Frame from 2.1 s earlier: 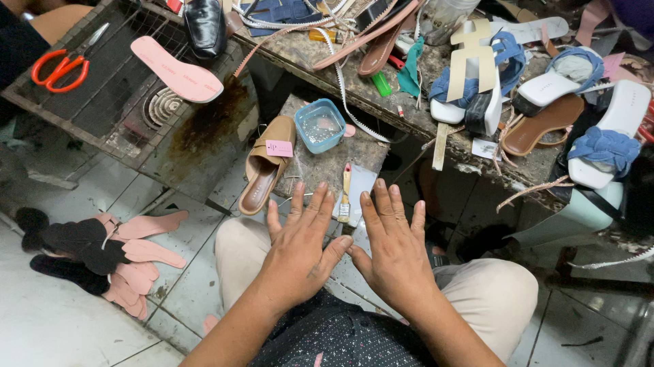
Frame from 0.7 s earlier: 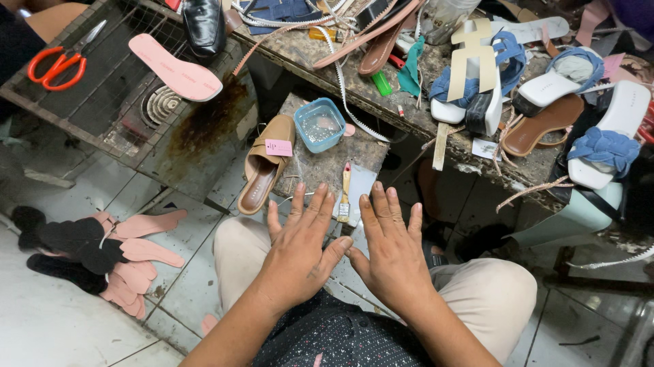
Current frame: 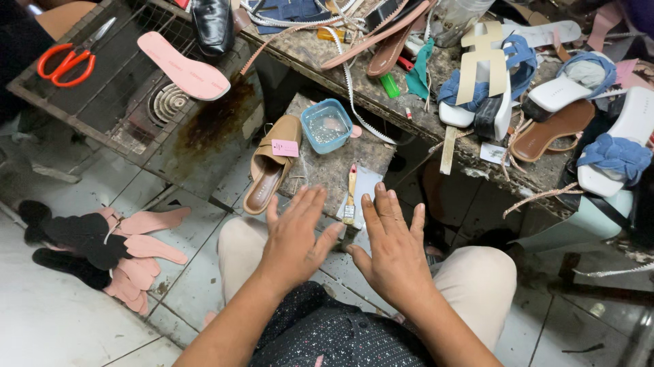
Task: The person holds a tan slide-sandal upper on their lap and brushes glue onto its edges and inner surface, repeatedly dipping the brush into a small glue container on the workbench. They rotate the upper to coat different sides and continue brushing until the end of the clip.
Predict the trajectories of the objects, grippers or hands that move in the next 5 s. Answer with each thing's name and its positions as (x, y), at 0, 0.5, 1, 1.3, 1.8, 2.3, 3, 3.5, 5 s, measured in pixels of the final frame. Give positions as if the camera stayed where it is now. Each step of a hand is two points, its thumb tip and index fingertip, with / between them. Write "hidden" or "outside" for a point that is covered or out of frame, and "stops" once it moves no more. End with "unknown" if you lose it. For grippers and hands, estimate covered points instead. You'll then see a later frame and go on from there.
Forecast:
tan slide sandal: (273, 163) (276, 153) (274, 155) (274, 148) (256, 147) (264, 138) (280, 168) (291, 177) (250, 268)
wooden brush with red tip: (350, 194) (350, 194) (353, 184) (353, 184) (355, 179) (345, 191) (356, 146) (363, 131) (301, 244)
small blue glue container: (326, 126) (326, 126) (326, 126) (326, 126) (326, 126) (326, 126) (328, 125) (330, 129) (336, 162)
left hand: (338, 228)/(320, 193) (292, 168)/(286, 168) (292, 174)/(281, 163) (292, 159)/(288, 157) (260, 145)/(264, 150) (274, 142)/(271, 148) (306, 134)/(290, 132) (301, 149)/(279, 131) (249, 264)/(249, 264)
right hand: (352, 249)/(369, 198) (347, 223)/(362, 184) (345, 200)/(365, 175) (346, 199)/(367, 181) (356, 193)/(363, 189) (345, 203)/(354, 193) (345, 145)/(364, 134) (352, 136)/(351, 139) (297, 256)/(294, 249)

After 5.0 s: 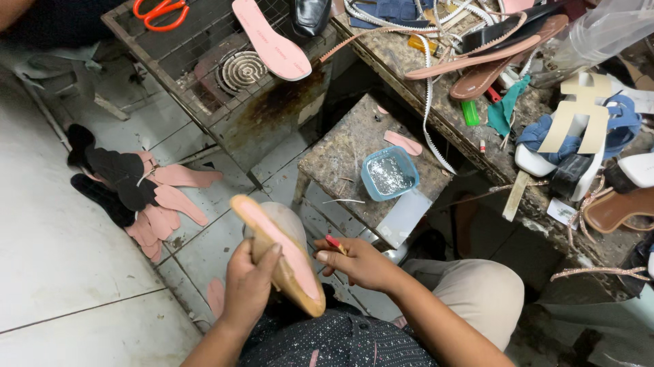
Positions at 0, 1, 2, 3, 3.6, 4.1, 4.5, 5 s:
tan slide sandal: (279, 255) (353, 251) (316, 231) (290, 266) (290, 247) (301, 240) (304, 238) (337, 247)
wooden brush with red tip: (338, 247) (403, 274) (420, 249) (439, 188) (411, 169) (403, 169) (428, 179) (457, 201)
left hand: (275, 249)/(274, 248) (355, 254)/(355, 233) (221, 218)/(285, 213) (260, 266)/(298, 220) (258, 238)/(289, 199) (277, 230)/(295, 192) (289, 222)/(297, 191) (325, 235)/(335, 202)
right hand: (323, 255)/(318, 246) (365, 284)/(364, 244) (386, 264)/(378, 246) (444, 181)/(426, 181) (398, 179)/(402, 173) (393, 177)/(397, 170) (415, 185)/(414, 180) (452, 202)/(442, 193)

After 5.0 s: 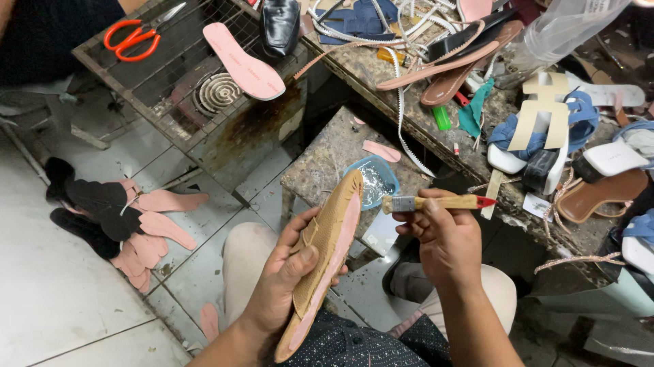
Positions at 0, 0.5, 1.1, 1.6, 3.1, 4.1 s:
tan slide sandal: (323, 260) (329, 259) (311, 254) (294, 260) (329, 259) (330, 261)
wooden brush with red tip: (438, 203) (421, 258) (409, 240) (387, 176) (433, 249) (429, 255)
left hand: (309, 250)/(319, 214) (323, 262)/(327, 217) (301, 250)/(304, 209) (275, 248)/(286, 213) (322, 274)/(325, 224) (325, 278)/(326, 226)
right hand: (433, 205)/(423, 196) (400, 255)/(402, 233) (388, 243)/(388, 228) (372, 186)/(381, 182) (407, 246)/(411, 224) (405, 253)/(404, 231)

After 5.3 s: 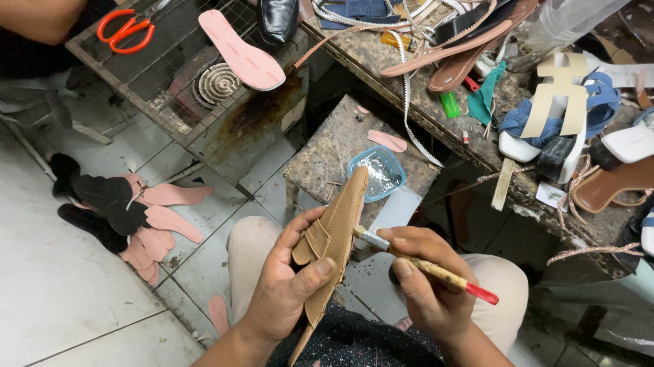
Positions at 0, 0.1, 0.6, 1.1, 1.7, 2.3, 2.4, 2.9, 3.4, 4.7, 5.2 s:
tan slide sandal: (330, 253) (331, 254) (335, 250) (335, 252) (334, 249) (325, 242) (325, 241) (325, 239) (331, 244) stops
wooden brush with red tip: (426, 266) (431, 257) (434, 251) (428, 248) (433, 250) (399, 212) (396, 214) (420, 231) (426, 224) (428, 229) (428, 229)
left hand: (328, 260)/(325, 214) (329, 261)/(327, 214) (335, 257)/(328, 211) (336, 257)/(330, 212) (335, 254)/(328, 211) (319, 222)/(314, 195) (320, 224)/(314, 196) (331, 241)/(315, 199) (336, 252)/(323, 205) stops
right hand: (401, 266)/(398, 242) (409, 255)/(405, 232) (413, 251)/(409, 227) (409, 251)/(404, 227) (412, 254)/(408, 231) (379, 216)/(375, 195) (378, 219)/(373, 198) (398, 236)/(395, 213) (408, 230)/(405, 211) (412, 236)/(409, 218) (411, 237)/(408, 220)

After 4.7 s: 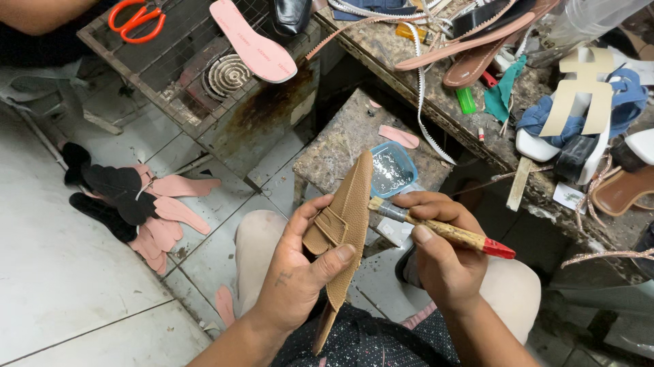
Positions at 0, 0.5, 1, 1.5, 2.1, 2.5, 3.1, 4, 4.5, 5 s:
tan slide sandal: (342, 243) (342, 245) (341, 244) (340, 245) (339, 244) (334, 245) (314, 246) (341, 247) (345, 251) (345, 252)
wooden brush with red tip: (440, 228) (440, 229) (433, 241) (432, 238) (429, 243) (426, 256) (417, 168) (434, 249) (447, 233) (440, 235)
left hand: (348, 250)/(335, 203) (346, 250)/(335, 204) (342, 242)/(333, 203) (344, 244)/(333, 203) (341, 239)/(330, 202) (330, 233)/(322, 201) (300, 226)/(299, 195) (333, 232)/(331, 196) (341, 241)/(337, 201) (340, 240)/(337, 202)
right hand: (423, 235)/(421, 216) (423, 235)/(419, 218) (417, 246)/(413, 228) (414, 243)/(410, 222) (412, 248)/(407, 230) (407, 263)/(400, 245) (399, 172)/(403, 169) (412, 246)/(405, 227) (423, 235)/(420, 216) (419, 239)/(411, 221)

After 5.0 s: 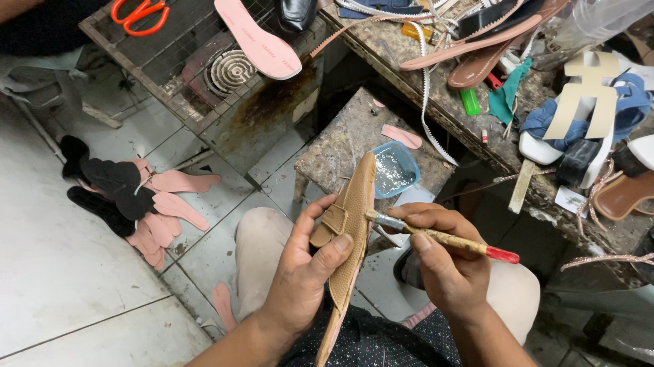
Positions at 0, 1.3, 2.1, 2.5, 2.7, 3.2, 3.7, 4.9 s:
tan slide sandal: (346, 251) (345, 248) (343, 246) (344, 249) (344, 249) (342, 249) (330, 244) (346, 243)
wooden brush with red tip: (442, 236) (437, 245) (436, 262) (440, 241) (434, 252) (430, 260) (424, 180) (433, 259)
left hand: (343, 239)/(339, 201) (341, 236)/(332, 199) (339, 233)/(330, 199) (344, 239)/(334, 202) (342, 236)/(332, 201) (338, 232)/(331, 200) (321, 230)/(316, 196) (336, 226)/(330, 190)
right hand: (421, 240)/(414, 221) (417, 248)/(411, 229) (413, 267)/(408, 247) (418, 246)/(414, 227) (413, 256)/(409, 237) (408, 263)/(403, 243) (406, 183)/(409, 177) (406, 255)/(405, 236)

